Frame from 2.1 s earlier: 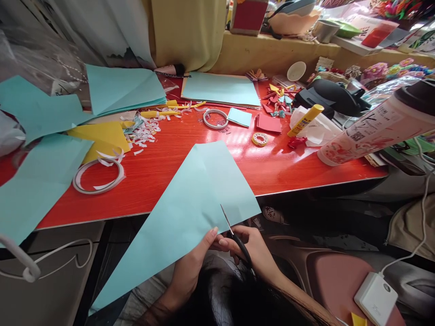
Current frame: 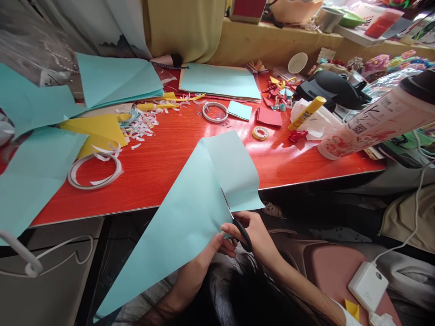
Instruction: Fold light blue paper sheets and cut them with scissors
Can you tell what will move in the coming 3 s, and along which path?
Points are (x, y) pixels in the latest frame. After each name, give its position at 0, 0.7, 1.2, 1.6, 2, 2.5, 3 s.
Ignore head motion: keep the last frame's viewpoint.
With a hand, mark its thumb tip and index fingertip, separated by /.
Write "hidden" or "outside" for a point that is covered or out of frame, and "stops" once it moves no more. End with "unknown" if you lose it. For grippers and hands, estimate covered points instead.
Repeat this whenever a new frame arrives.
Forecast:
black-handled scissors: (236, 222) (235, 218) (235, 214) (236, 211) (236, 209) (237, 205) (235, 202)
left hand: (225, 230)/(234, 245) (225, 233)/(234, 250) (228, 234)/(236, 255) (228, 234)/(237, 258) (228, 235)/(237, 259) (230, 238)/(240, 265) (230, 240)/(241, 269)
right hand: (217, 227)/(230, 232) (217, 222)/(219, 222) (218, 217)/(219, 220) (216, 216)/(222, 219) (216, 213)/(221, 215) (216, 211)/(222, 214) (216, 208)/(220, 211)

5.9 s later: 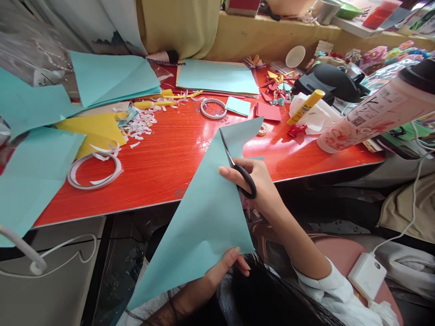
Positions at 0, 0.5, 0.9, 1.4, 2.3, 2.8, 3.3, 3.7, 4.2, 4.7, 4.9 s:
folded light blue paper sheet: (202, 224) (192, 216) (183, 205) (178, 213) (179, 196) (176, 186) (176, 175) (184, 209) (190, 215) (189, 220) (188, 214)
black-handled scissors: (237, 168) (224, 150) (219, 156) (221, 157) (245, 197) (259, 186) (245, 207) (245, 201) (244, 202) (242, 203) (245, 201)
left hand: (239, 244)/(248, 273) (228, 236)/(239, 265) (214, 223)/(223, 243) (169, 188)/(168, 165) (173, 151)/(172, 142) (177, 179)/(175, 169) (178, 179)/(176, 170) (185, 172)/(184, 167) (180, 148)/(181, 149) (164, 134)/(168, 141) (180, 162)/(186, 157)
right hand: (215, 170)/(237, 183) (205, 150)/(231, 165) (201, 165)/(205, 150) (200, 172)/(202, 150) (224, 211)/(223, 193) (239, 189)/(233, 179) (228, 213)/(224, 205) (224, 213)/(224, 193) (224, 215)/(224, 200) (224, 215)/(224, 201) (225, 211)/(226, 197)

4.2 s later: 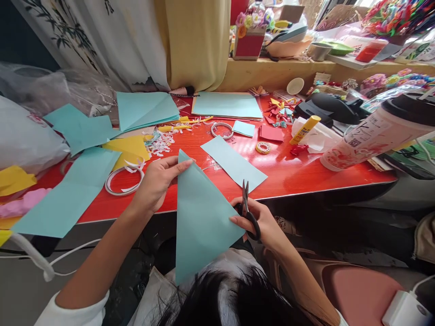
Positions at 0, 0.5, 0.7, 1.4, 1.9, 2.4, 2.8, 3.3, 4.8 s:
folded light blue paper sheet: (200, 219) (198, 223) (198, 220) (199, 207) (198, 212) (196, 212) (193, 203) (159, 180) (202, 175)
black-handled scissors: (247, 212) (245, 213) (248, 210) (245, 220) (241, 221) (239, 219) (248, 219) (270, 185) (247, 210)
left hand: (195, 164)/(195, 165) (183, 153)/(186, 159) (194, 175)/(198, 171) (201, 196)/(200, 193) (201, 200)/(200, 197) (199, 200)/(199, 195) (193, 191)/(191, 186) (193, 175)/(191, 160) (190, 214)/(196, 223)
right hand: (229, 222)/(229, 209) (229, 222)/(229, 211) (230, 219)/(231, 207) (230, 229)/(221, 219) (224, 229)/(230, 232) (221, 227)/(227, 229) (229, 225)/(225, 205) (255, 185)/(248, 174) (247, 199)/(226, 201)

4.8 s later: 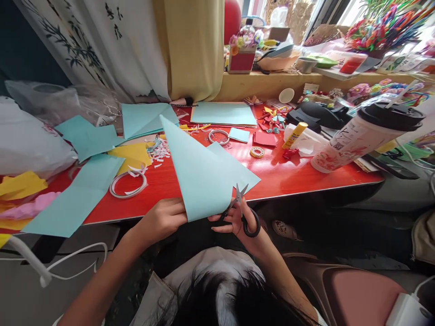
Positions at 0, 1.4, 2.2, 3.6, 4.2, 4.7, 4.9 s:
folded light blue paper sheet: (199, 177) (192, 230) (204, 224) (195, 216) (193, 217) (196, 221) (196, 223)
black-handled scissors: (239, 208) (232, 198) (241, 193) (239, 221) (234, 220) stops
left hand: (188, 212)/(194, 221) (206, 173)/(207, 176) (216, 194)/(217, 190) (205, 191)/(201, 188) (202, 193)/(199, 190) (206, 196)/(203, 194) (206, 197)/(203, 195)
right hand: (239, 198)/(221, 201) (217, 205)/(222, 194) (224, 200)/(227, 190) (223, 234)/(228, 231) (219, 231)/(225, 231) stops

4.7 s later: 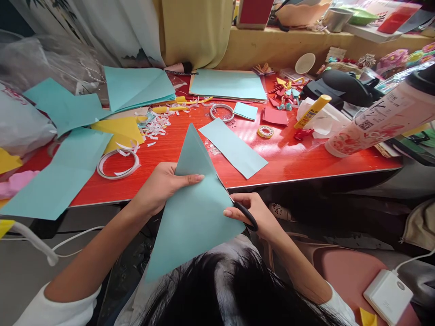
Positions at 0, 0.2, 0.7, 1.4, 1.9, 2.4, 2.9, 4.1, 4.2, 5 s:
folded light blue paper sheet: (194, 207) (195, 209) (196, 212) (198, 216) (198, 218) (199, 219) (199, 221) (200, 229) (202, 226) (207, 209)
black-handled scissors: (237, 205) (237, 203) (235, 201) (234, 198) (232, 197) (232, 196) (230, 195) (226, 191) (227, 190) (224, 193)
left hand: (206, 180)/(202, 177) (206, 180)/(202, 178) (208, 183)/(205, 180) (210, 184)/(207, 181) (212, 183)/(209, 182) (213, 186)/(211, 186) (213, 186)/(211, 189) (214, 187)/(211, 193) (215, 187)/(211, 193) (211, 174)/(209, 183)
right hand: (219, 216)/(224, 216) (219, 216)/(224, 216) (218, 210)/(223, 212) (218, 206)/(223, 209) (218, 206)/(222, 208) (216, 205)/(219, 207) (214, 201)/(217, 206) (211, 197)/(221, 203) (211, 196)/(221, 203) (209, 199)/(219, 205)

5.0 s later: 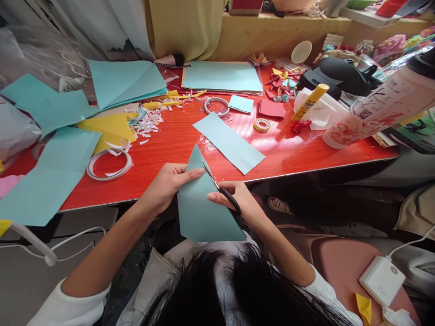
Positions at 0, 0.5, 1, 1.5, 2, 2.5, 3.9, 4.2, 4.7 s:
folded light blue paper sheet: (204, 207) (207, 213) (206, 216) (205, 218) (202, 220) (200, 219) (195, 225) (193, 225) (173, 175)
black-handled scissors: (221, 190) (219, 188) (218, 187) (217, 186) (216, 185) (216, 182) (214, 179) (213, 179) (220, 138)
left hand: (207, 171)/(205, 180) (207, 175)/(206, 184) (207, 176)/(208, 186) (208, 178)/(208, 188) (207, 179)/(208, 189) (206, 179)/(206, 188) (203, 182)/(208, 190) (204, 181)/(206, 189) (169, 123)/(167, 130)
right hand: (205, 198)/(216, 203) (202, 196)/(209, 201) (201, 194)/(211, 200) (200, 194)/(210, 198) (199, 191)/(216, 198) (198, 189)/(214, 197) (197, 184)/(214, 196) (199, 183)/(213, 196) (226, 144)/(226, 140)

